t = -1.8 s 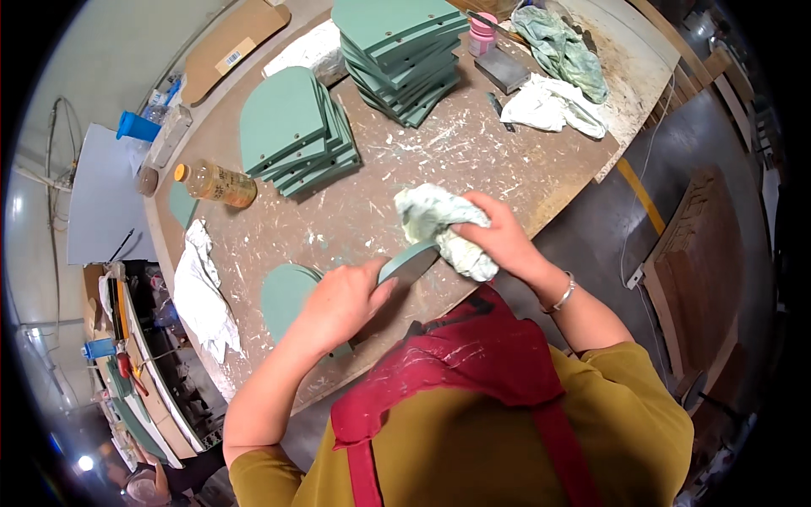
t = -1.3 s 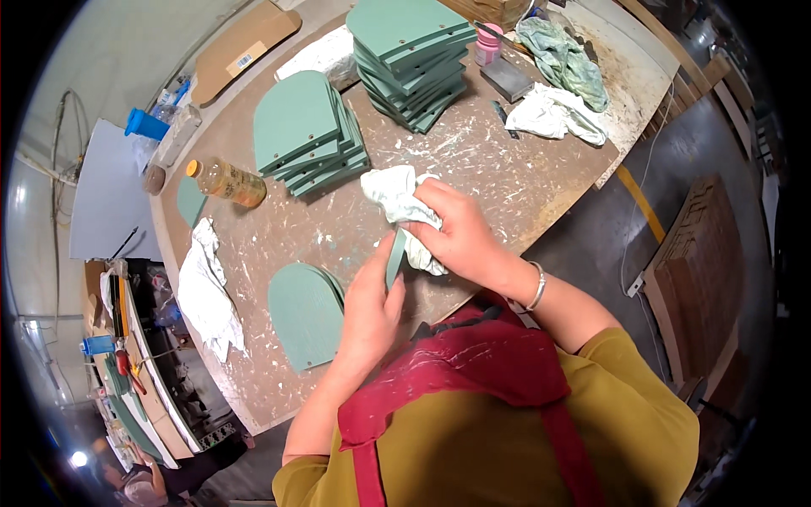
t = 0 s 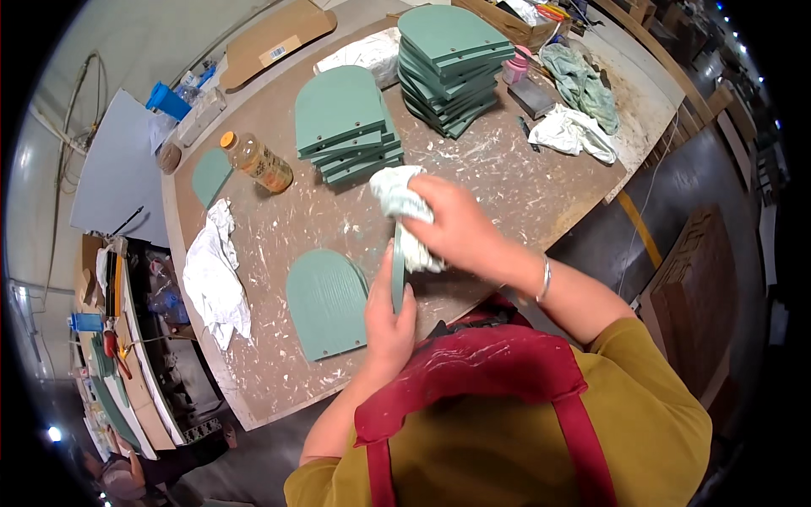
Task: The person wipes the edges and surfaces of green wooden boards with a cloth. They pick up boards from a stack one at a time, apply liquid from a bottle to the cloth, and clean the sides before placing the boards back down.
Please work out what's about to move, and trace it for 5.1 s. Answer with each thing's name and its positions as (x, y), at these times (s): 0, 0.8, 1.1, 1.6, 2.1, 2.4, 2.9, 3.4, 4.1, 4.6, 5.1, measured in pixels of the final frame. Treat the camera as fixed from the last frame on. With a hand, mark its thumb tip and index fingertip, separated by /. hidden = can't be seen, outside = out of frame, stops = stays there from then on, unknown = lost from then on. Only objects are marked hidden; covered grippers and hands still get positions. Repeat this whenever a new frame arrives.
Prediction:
green-stained white cloth: (404, 209) (397, 225) (429, 259) (391, 221) (386, 229) (367, 238) (386, 200) (481, 193) (355, 185) (397, 215) (434, 232)
green arched wooden board: (398, 269) (385, 279) (381, 287) (384, 279) (377, 267) (397, 269) (396, 258) (284, 262) (324, 277) (274, 304) (328, 298)
left hand: (409, 289)/(386, 249) (397, 309)/(371, 276) (370, 313)/(344, 285) (364, 282)/(350, 254) (356, 266)/(348, 240) (375, 263)/(358, 233) (371, 250)/(359, 227) (311, 235)/(335, 218) (355, 251)/(373, 248) (289, 279)/(331, 268) (278, 298)/(282, 297)
right hand: (406, 218)/(402, 196) (383, 217)/(380, 204) (409, 241)/(410, 240) (408, 235)/(399, 207) (400, 230)/(389, 201) (378, 243)/(370, 223) (390, 209)/(387, 189) (479, 187)/(476, 168) (359, 191)/(351, 170) (385, 204)/(384, 192) (422, 226)/(421, 220)

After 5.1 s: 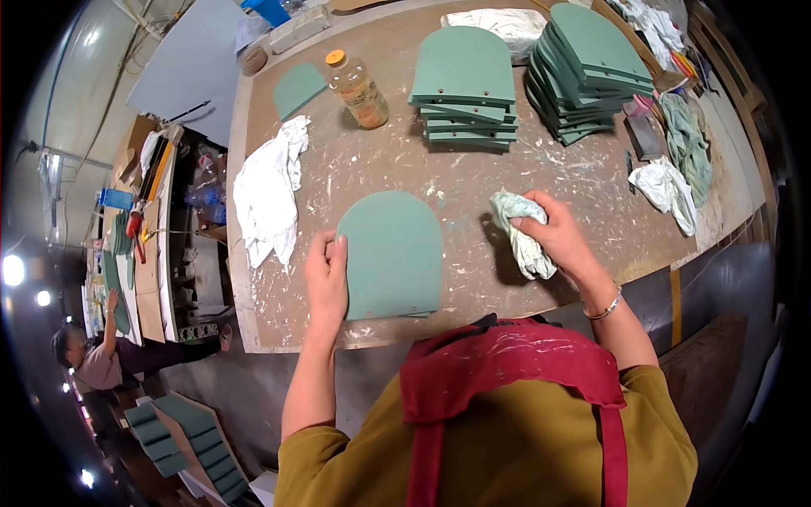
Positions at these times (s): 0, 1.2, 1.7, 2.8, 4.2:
green-stained white cloth: (522, 232) (478, 231) (472, 243) hidden (545, 236)
green arched wooden board: (390, 256) (487, 283) (481, 285) (560, 247) (508, 273)
left hand: (338, 239)/(341, 239) (470, 243)/(465, 220) (465, 249)/(457, 226) (552, 222)/(541, 195) (498, 232)/(495, 215)
right hand: (513, 222)/(513, 214) (481, 234)/(480, 215) (474, 243)/(475, 230) (586, 206)/(579, 197) (545, 236)/(543, 215)

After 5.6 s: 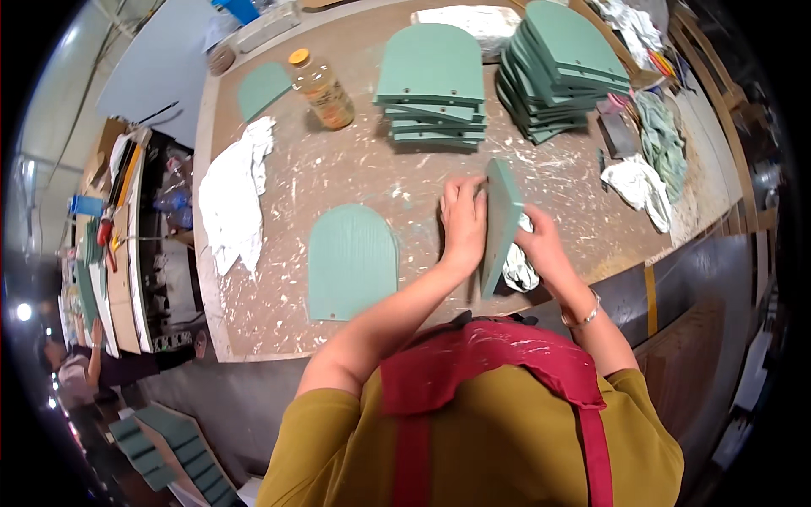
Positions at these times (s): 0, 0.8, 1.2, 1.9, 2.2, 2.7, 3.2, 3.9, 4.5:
green-stained white cloth: (518, 260) (324, 218) (423, 250) (420, 282) (495, 227) (585, 220) (470, 206) (522, 186) (502, 198)
green arched wooden board: (499, 226) (303, 270) (325, 276) (341, 259) stops
green arched wooden board: (431, 63) (431, 63) (431, 63) (431, 63) (427, 59) (475, 103) (487, 221) (489, 212) (492, 219)
left hand: (480, 194)/(474, 178) (259, 256)/(301, 236) (301, 258)/(310, 248) (300, 229)/(287, 210) (392, 88)/(380, 99) (390, 146)/(385, 126) (450, 241)/(452, 219) (463, 237)/(463, 216) (475, 236)/(475, 215)
right hand: (505, 229)/(505, 223) (357, 247)/(339, 241) (411, 241)/(404, 224) (398, 264)/(392, 251) (503, 190)/(475, 188) (604, 213)/(589, 190) (479, 245)/(466, 218) (519, 206)/(521, 183) (508, 222)/(510, 203)

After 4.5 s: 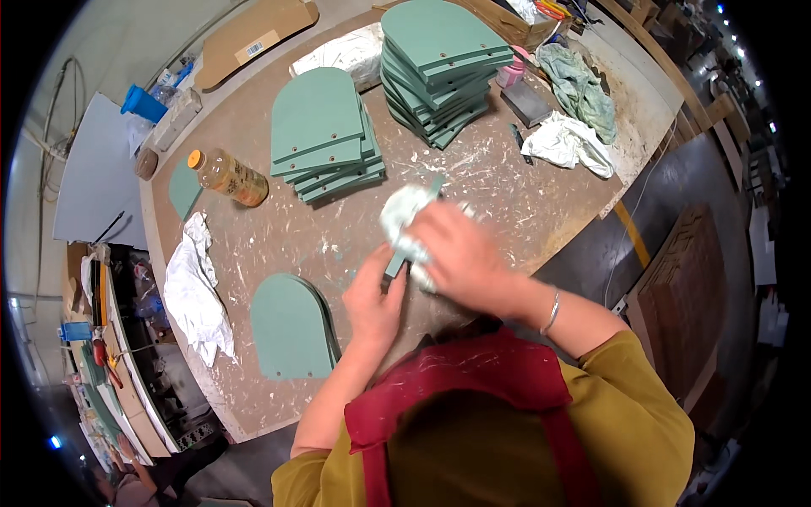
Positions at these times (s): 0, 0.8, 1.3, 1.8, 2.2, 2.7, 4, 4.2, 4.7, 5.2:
green-stained white cloth: (408, 226) (441, 193) (427, 208) (425, 208) (425, 208) (421, 204) (393, 230) (400, 221) (426, 214) (472, 205)
green arched wooden board: (405, 248) (418, 236) (403, 239) (404, 243) (403, 242) (402, 235) (385, 266) (391, 263) (409, 257) (425, 252)
left hand: (402, 266)/(395, 246) (415, 277)/(409, 241) (405, 270)/(398, 238) (406, 257)/(407, 220) (404, 274)/(400, 230) (403, 256)/(400, 216) (395, 281)/(382, 246) (399, 272)/(388, 243) (415, 274)/(403, 239) (420, 285)/(408, 253)
right hand: (423, 246)/(416, 227) (437, 187)/(440, 164) (411, 204)/(419, 176) (411, 204)/(423, 179) (411, 205)/(422, 179) (407, 203)/(420, 178) (403, 239)/(392, 217) (407, 233)/(403, 213) (430, 216)/(422, 195) (469, 184)/(466, 173)

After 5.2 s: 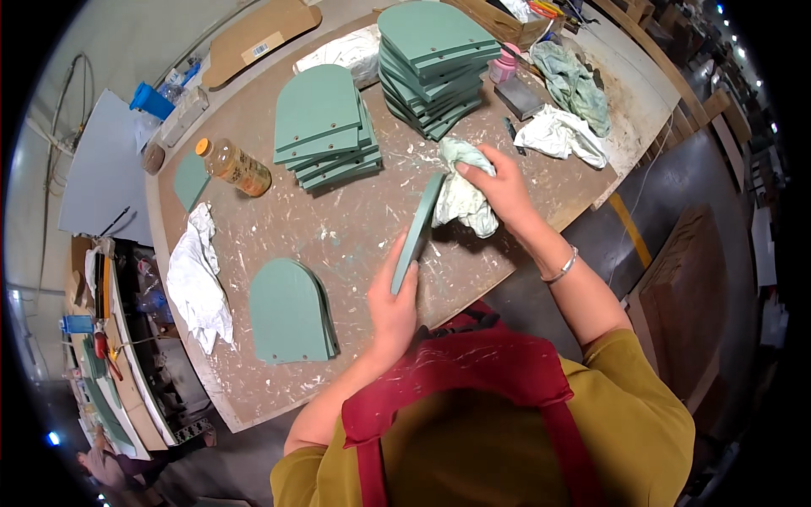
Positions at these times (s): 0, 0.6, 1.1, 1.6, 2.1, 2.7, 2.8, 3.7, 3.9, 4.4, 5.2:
green-stained white cloth: (464, 190) (413, 212) (416, 243) (385, 287) (429, 324) (413, 303) (391, 289) (449, 300) (412, 305) (391, 262) (412, 314)
green arched wooden board: (417, 233) (391, 230) (383, 256) (381, 251) (387, 280) (374, 262) (368, 245) (388, 253) (385, 254) (381, 240) (377, 279)
left hand: (413, 267)/(402, 236) (429, 276)/(395, 233) (335, 178)/(359, 201) (352, 190)/(373, 220) (351, 191)/(368, 221) (326, 180)/(344, 207) (330, 177)/(347, 203) (347, 173)/(362, 201) (349, 176)/(365, 203) (348, 175)/(370, 201) (362, 268)/(364, 247)
right hand: (460, 170)/(457, 161) (397, 193)/(394, 180) (403, 228)/(398, 214) (401, 304)/(388, 290) (438, 323)/(424, 305) (408, 307)/(411, 285) (387, 291)/(389, 269) (438, 281)/(443, 277) (395, 288)/(404, 279) (375, 245)/(390, 239) (388, 313)/(407, 289)

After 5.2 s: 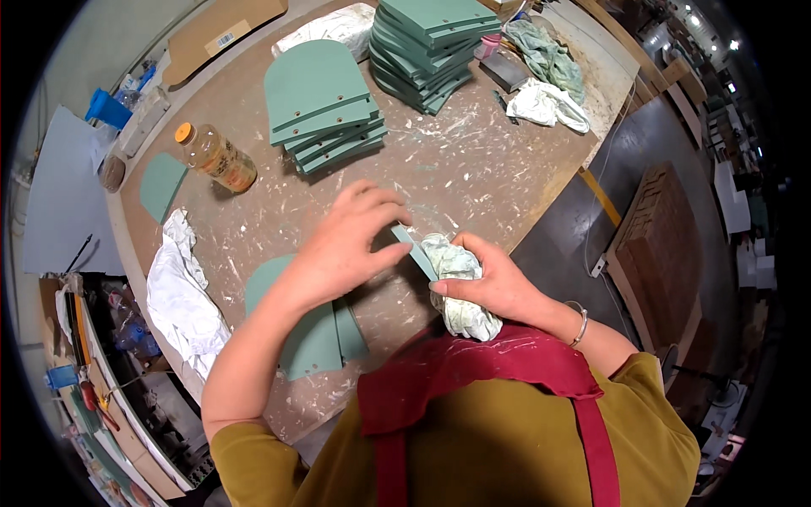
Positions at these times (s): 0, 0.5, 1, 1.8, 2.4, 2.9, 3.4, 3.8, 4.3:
green-stained white cloth: (459, 286) (450, 292) (466, 282) (458, 280) (456, 284) (471, 218) (483, 226) (431, 183) (402, 208)
green arched wooden board: (417, 256) (408, 265) (418, 253) (421, 256) (418, 258) (418, 237) (418, 256) (412, 261) (420, 267)
left hand: (401, 245)/(397, 223) (401, 258)/(407, 239) (407, 236)/(400, 219) (419, 249)/(413, 228) (414, 255)/(410, 238) (378, 159)/(387, 192) (387, 163)/(407, 201) (373, 190)/(393, 179) (387, 190)/(396, 184)
right hand: (436, 290)/(446, 262) (426, 296)/(435, 269) (443, 277)/(448, 258) (433, 281)/(440, 257) (429, 283)/(437, 258) (455, 200)/(457, 189) (490, 204)/(482, 193) (433, 168)/(424, 158) (382, 195)/(385, 186)

